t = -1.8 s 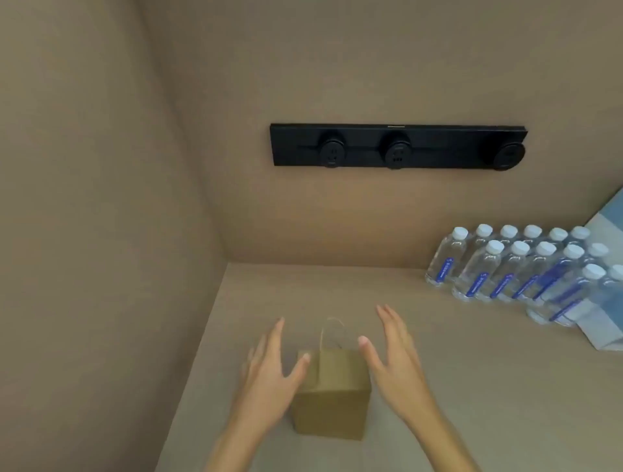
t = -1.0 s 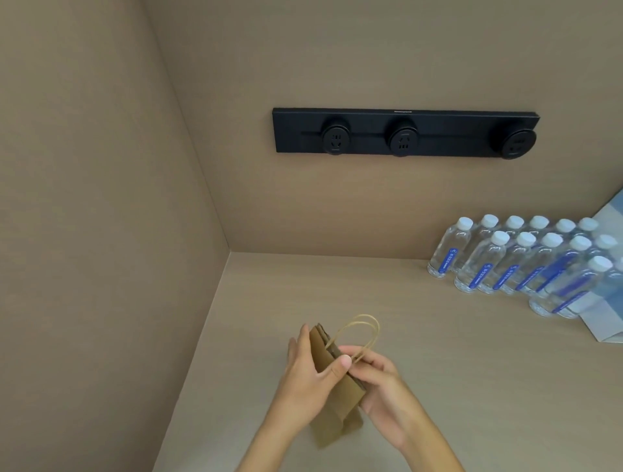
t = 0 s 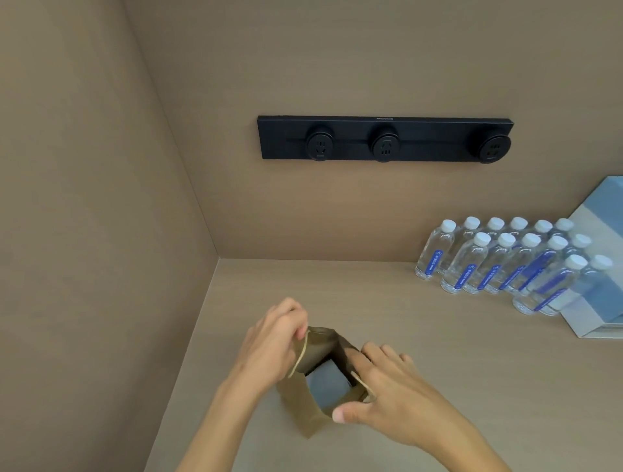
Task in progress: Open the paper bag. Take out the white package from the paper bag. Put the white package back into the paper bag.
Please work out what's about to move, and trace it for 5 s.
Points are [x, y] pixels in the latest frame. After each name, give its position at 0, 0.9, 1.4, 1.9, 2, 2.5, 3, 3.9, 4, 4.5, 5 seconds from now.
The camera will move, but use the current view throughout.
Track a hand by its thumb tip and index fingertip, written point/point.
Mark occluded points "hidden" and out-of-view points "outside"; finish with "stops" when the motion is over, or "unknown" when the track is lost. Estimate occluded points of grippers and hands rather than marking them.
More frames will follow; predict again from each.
brown paper bag: [321, 381] [320, 385] [343, 390] [341, 379] [341, 381] [340, 379] [335, 385] stops
flat white package: hidden hidden hidden hidden hidden hidden [334, 341] [329, 293] [332, 293] [349, 315] [366, 323]
left hand: [280, 337]/[299, 331] [274, 376]/[298, 359] [289, 406]/[312, 351] [294, 400]/[312, 345] [298, 399]/[314, 345] [307, 396]/[317, 348] [294, 356]/[304, 319] [321, 267]/[326, 252] [324, 267]/[328, 251] [302, 281]/[313, 281] [309, 310]/[323, 325]
right hand: [334, 412]/[342, 361] [348, 383]/[332, 380] [344, 395]/[349, 396] [333, 393]/[333, 387] [343, 398]/[337, 385] [341, 395]/[332, 383] [343, 317]/[322, 292] [357, 272]/[345, 263] [360, 268]/[349, 262] [356, 282]/[369, 271] [371, 316]/[363, 309]

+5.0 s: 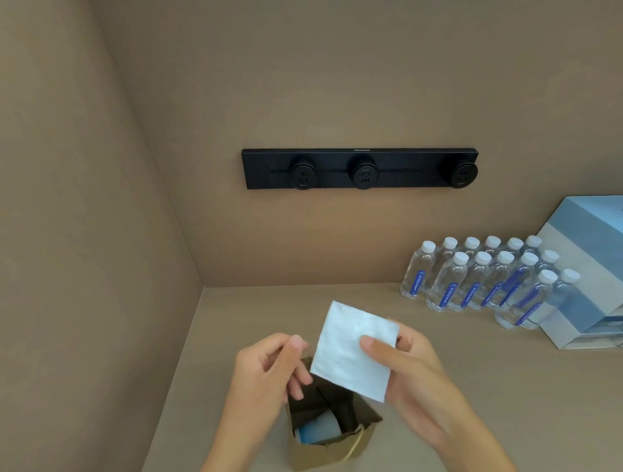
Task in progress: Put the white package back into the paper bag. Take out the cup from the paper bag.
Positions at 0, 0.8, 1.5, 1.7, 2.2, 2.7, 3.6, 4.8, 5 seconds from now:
brown paper bag: [329, 420] [317, 401] [310, 400] [308, 400] [308, 406] [303, 391] [312, 384] [315, 389] [320, 386]
white and blue paper cup: [319, 428] [319, 428] [303, 425] [299, 424] [289, 422] [295, 417] [305, 409] [307, 392] [307, 392]
left hand: [298, 340]/[313, 354] [285, 444]/[293, 363] [285, 436]/[282, 360] [283, 438]/[283, 362] [285, 436]/[284, 365] [283, 421]/[276, 361] [295, 412]/[291, 348] [295, 433]/[253, 345] [307, 415]/[287, 343]
right hand: [359, 343]/[351, 336] [299, 403]/[300, 409] [302, 435]/[300, 431] [305, 437]/[305, 422] [301, 429]/[299, 421] [309, 416]/[304, 415] [331, 396]/[335, 404] [401, 378]/[375, 334] [355, 410]/[349, 333]

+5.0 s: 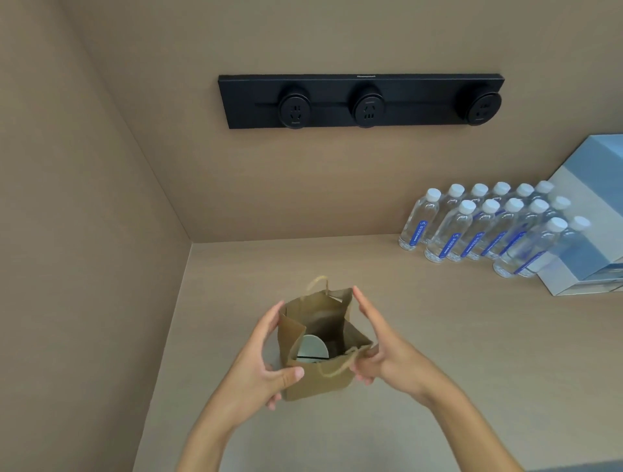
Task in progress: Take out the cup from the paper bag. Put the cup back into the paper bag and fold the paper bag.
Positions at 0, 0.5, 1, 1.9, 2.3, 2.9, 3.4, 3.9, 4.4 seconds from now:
brown paper bag: [320, 346] [318, 364] [318, 364] [457, 429] outside outside outside outside outside
left hand: [307, 374]/[283, 303] [275, 324]/[302, 339] [305, 364]/[300, 344] [415, 404]/[427, 412] [598, 436]/outside outside outside outside outside
right hand: [356, 367]/[350, 290] [348, 316]/[351, 334] [339, 351]/[338, 329] [490, 415]/[490, 410] outside outside outside outside outside

